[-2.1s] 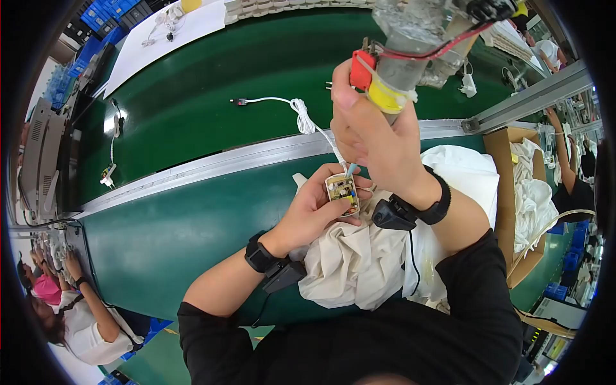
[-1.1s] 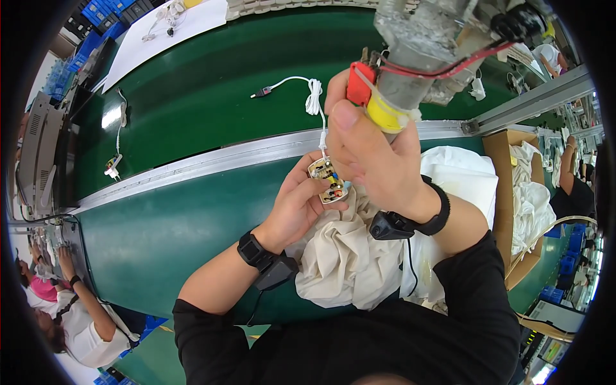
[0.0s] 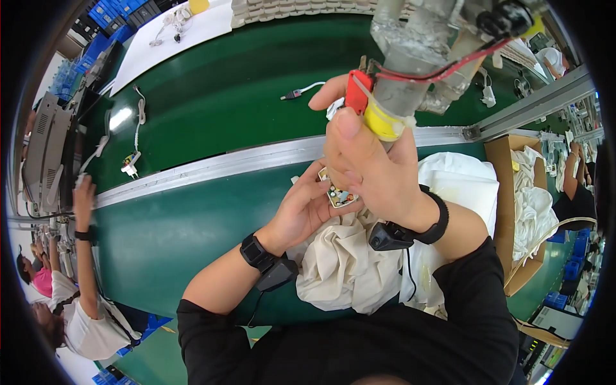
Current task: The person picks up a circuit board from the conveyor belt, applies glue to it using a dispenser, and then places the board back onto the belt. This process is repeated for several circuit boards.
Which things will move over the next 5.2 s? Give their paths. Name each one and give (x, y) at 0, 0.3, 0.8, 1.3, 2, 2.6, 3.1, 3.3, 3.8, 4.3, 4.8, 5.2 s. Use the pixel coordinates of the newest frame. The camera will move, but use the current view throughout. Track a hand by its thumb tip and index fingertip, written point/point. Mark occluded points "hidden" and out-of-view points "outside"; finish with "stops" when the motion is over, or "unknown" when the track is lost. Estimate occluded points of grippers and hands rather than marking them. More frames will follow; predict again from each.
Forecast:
glue dispenser with red trigger: (392, 108) (384, 116) (380, 109) (369, 112) (389, 88) (397, 87) (397, 96) (395, 93) (396, 97) (396, 113) (396, 111) (401, 108)
white charger with exposed circuit board: (338, 189) (329, 83) hidden hidden hidden hidden hidden hidden hidden hidden hidden hidden
white charger with exposed circuit board: (130, 166) (130, 166) (130, 166) (154, 144) (317, 179) (330, 187) (344, 199) (345, 198) (350, 200) (334, 189) stops
left hand: (328, 182)/(343, 158) (339, 102)/(340, 77) (235, 100)/(218, 84) (167, 139)/(154, 141) (313, 176)/(313, 158) (334, 190)/(340, 166) (347, 207)/(354, 178) (349, 206)/(357, 178) (352, 210)/(361, 179) (333, 190)/(341, 168) stops
right hand: (342, 109)/(319, 103) (336, 122)/(315, 117) (335, 120)/(319, 116) (320, 127)/(308, 124) (345, 90)/(328, 96) (352, 86)/(332, 87) (353, 97)/(334, 99) (351, 97)/(336, 99) (350, 102)/(349, 109) (348, 117)/(332, 120) (350, 117)/(339, 122) (358, 109)/(339, 109)

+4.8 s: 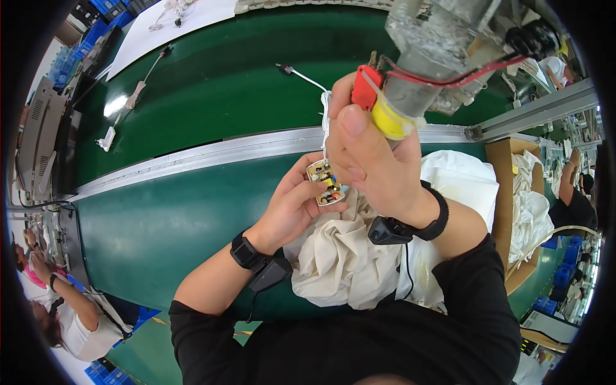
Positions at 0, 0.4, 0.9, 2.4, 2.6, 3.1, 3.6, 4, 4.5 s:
glue dispenser with red trigger: (400, 104) (406, 101) (397, 115) (372, 100) (375, 102) (401, 81) (416, 71) (412, 81) (417, 77)
white charger with exposed circuit board: (107, 140) (107, 140) (107, 140) (107, 140) (122, 118) (297, 139) (343, 188) stops
left hand: (324, 184)/(333, 158) (324, 180)/(336, 157) (325, 181)/(345, 162) (177, 91)/(169, 74) (135, 131)/(126, 114) (262, 129)/(289, 130) (344, 188)/(352, 167) (347, 199)/(357, 169) (347, 195)/(356, 168)
right hand: (349, 107)/(336, 112) (359, 99)/(336, 98) (348, 127)/(327, 117) (325, 111)/(310, 107) (331, 113)/(316, 108) (355, 84)/(336, 86) (368, 66)/(360, 81) (356, 81)/(358, 93) (363, 74)/(353, 83)

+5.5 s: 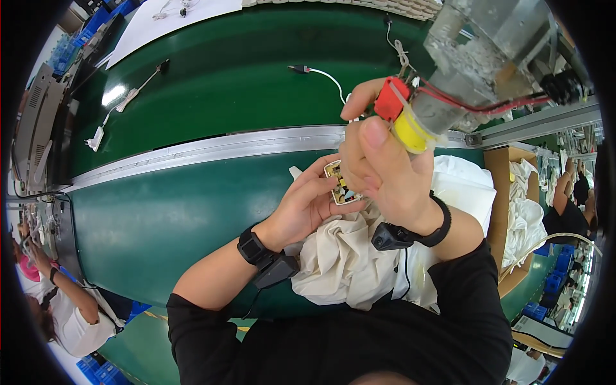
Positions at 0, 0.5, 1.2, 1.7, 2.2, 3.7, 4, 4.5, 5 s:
glue dispenser with red trigger: (424, 117) (420, 120) (392, 113) (364, 108) (359, 80) (332, 95) (302, 102) (296, 81) (297, 33)
white charger with exposed circuit board: (343, 182) (344, 183) (384, 131) (419, 83) stops
white charger with exposed circuit board: (95, 139) (95, 139) (95, 139) (95, 139) (95, 139) (95, 139) (95, 139) (130, 126) (241, 190)
left hand: (335, 177)/(351, 158) (336, 179)/(356, 160) (364, 51)/(371, 31) (283, 119)/(278, 96) (208, 138)/(209, 129) (190, 150)/(193, 138) (141, 127)/(135, 112) (172, 113)/(185, 109) (281, 196)/(294, 168)
right hand: (371, 118)/(351, 110) (370, 121)/(345, 105) (350, 122)/(332, 112) (340, 123)/(322, 106) (328, 100)/(319, 102) (261, 111)/(258, 106) (234, 118)/(234, 117) (217, 96)/(222, 102) (228, 44)/(233, 57)

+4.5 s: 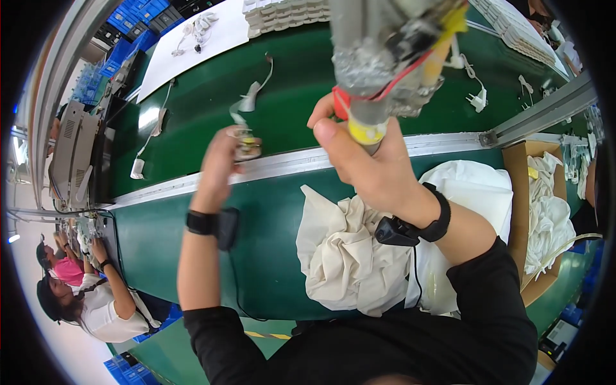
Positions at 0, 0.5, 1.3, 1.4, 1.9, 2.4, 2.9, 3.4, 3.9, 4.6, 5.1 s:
glue dispenser with red trigger: (369, 116) (370, 87) (329, 100) (324, 112) (306, 122) (290, 134) (268, 130) (270, 128) (264, 133) (289, 104) (317, 86)
white charger with exposed circuit board: (245, 145) (330, 192) (304, 193) (296, 189) (282, 189) (267, 194) (250, 202) (214, 115) (214, 106) stops
white charger with exposed circuit board: (138, 168) (138, 168) (138, 168) (138, 168) (138, 168) (138, 168) (138, 168) (138, 168) (138, 168) (234, 187) (295, 212)
left hand: (237, 135)/(246, 131) (346, 197)/(353, 174) (328, 192)/(338, 169) (320, 188)/(330, 166) (311, 185)/(322, 161) (297, 183)/(320, 163) (289, 184)/(313, 165) (274, 90)/(281, 69) (172, 124)/(159, 111) (251, 162)/(259, 156) (320, 212)/(329, 187)
right hand: (321, 126)/(317, 129) (325, 92)/(320, 97) (284, 108)/(290, 115) (278, 117)/(283, 119) (264, 130)/(274, 129) (252, 140)/(262, 135) (232, 126)/(240, 120) (221, 151)/(226, 144) (210, 156)/(220, 145) (231, 125)/(234, 123) (261, 97)/(262, 104)

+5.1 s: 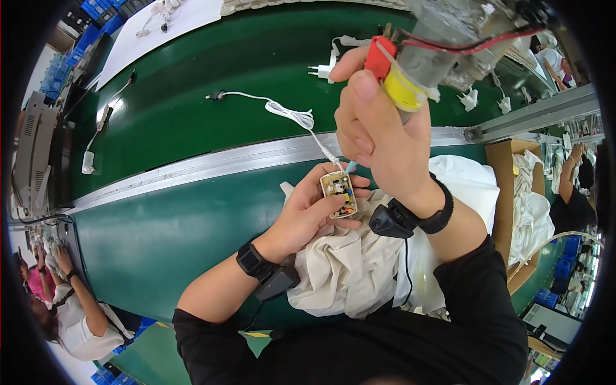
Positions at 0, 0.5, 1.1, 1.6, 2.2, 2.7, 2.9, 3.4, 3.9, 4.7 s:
glue dispenser with red trigger: (414, 75) (410, 85) (406, 106) (399, 124) (404, 112) (389, 123) (379, 126) (384, 135) (397, 113) (417, 88)
white charger with exposed circuit board: (339, 194) (339, 199) (321, 187) (327, 193) (324, 180) (327, 105) (328, 67) stops
white charger with exposed circuit board: (88, 163) (88, 163) (88, 163) (88, 163) (88, 163) (88, 163) (88, 163) (110, 148) (261, 142) (345, 207)
left hand: (343, 195)/(350, 171) (346, 199)/(354, 171) (322, 180)/(330, 155) (315, 172)/(342, 158) (319, 158)/(339, 144) (344, 76)/(331, 57) (282, 78)/(268, 57) (112, 149)/(102, 148) (247, 113)/(252, 113) (347, 206)/(354, 176)
right hand: (362, 69)/(335, 76) (359, 80)/(340, 84) (346, 107)/(329, 109) (342, 123)/(317, 120) (347, 116)/(320, 103) (320, 139)/(306, 141) (317, 140)/(302, 130) (320, 150)/(304, 137) (338, 122)/(315, 117) (363, 86)/(342, 90)

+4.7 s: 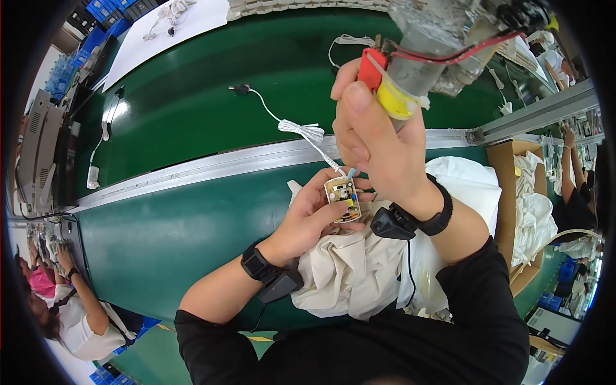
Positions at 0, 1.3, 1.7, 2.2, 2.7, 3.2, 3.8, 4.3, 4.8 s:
glue dispenser with red trigger: (405, 85) (402, 109) (390, 116) (389, 124) (377, 114) (368, 120) (386, 107) (403, 82) (400, 86)
white charger with exposed circuit board: (343, 199) (328, 190) (325, 195) (320, 181) (324, 130) (327, 80) stops
white charger with exposed circuit board: (92, 177) (92, 177) (92, 177) (92, 177) (92, 177) (92, 177) (165, 154) (322, 202) (334, 198)
left hand: (347, 203)/(354, 174) (323, 179)/(339, 159) (320, 179)/(344, 164) (318, 164)/(330, 145) (309, 61)/(305, 32) (141, 128)/(130, 119) (205, 110)/(203, 114) (327, 177)/(337, 156) (346, 196)/(354, 168)
right hand: (355, 84)/(338, 90) (346, 110)/(325, 111) (334, 126)/(318, 120) (334, 134)/(317, 122) (318, 129)/(310, 124) (306, 134)/(300, 128) (326, 117)/(317, 117) (349, 82)/(332, 87) unknown

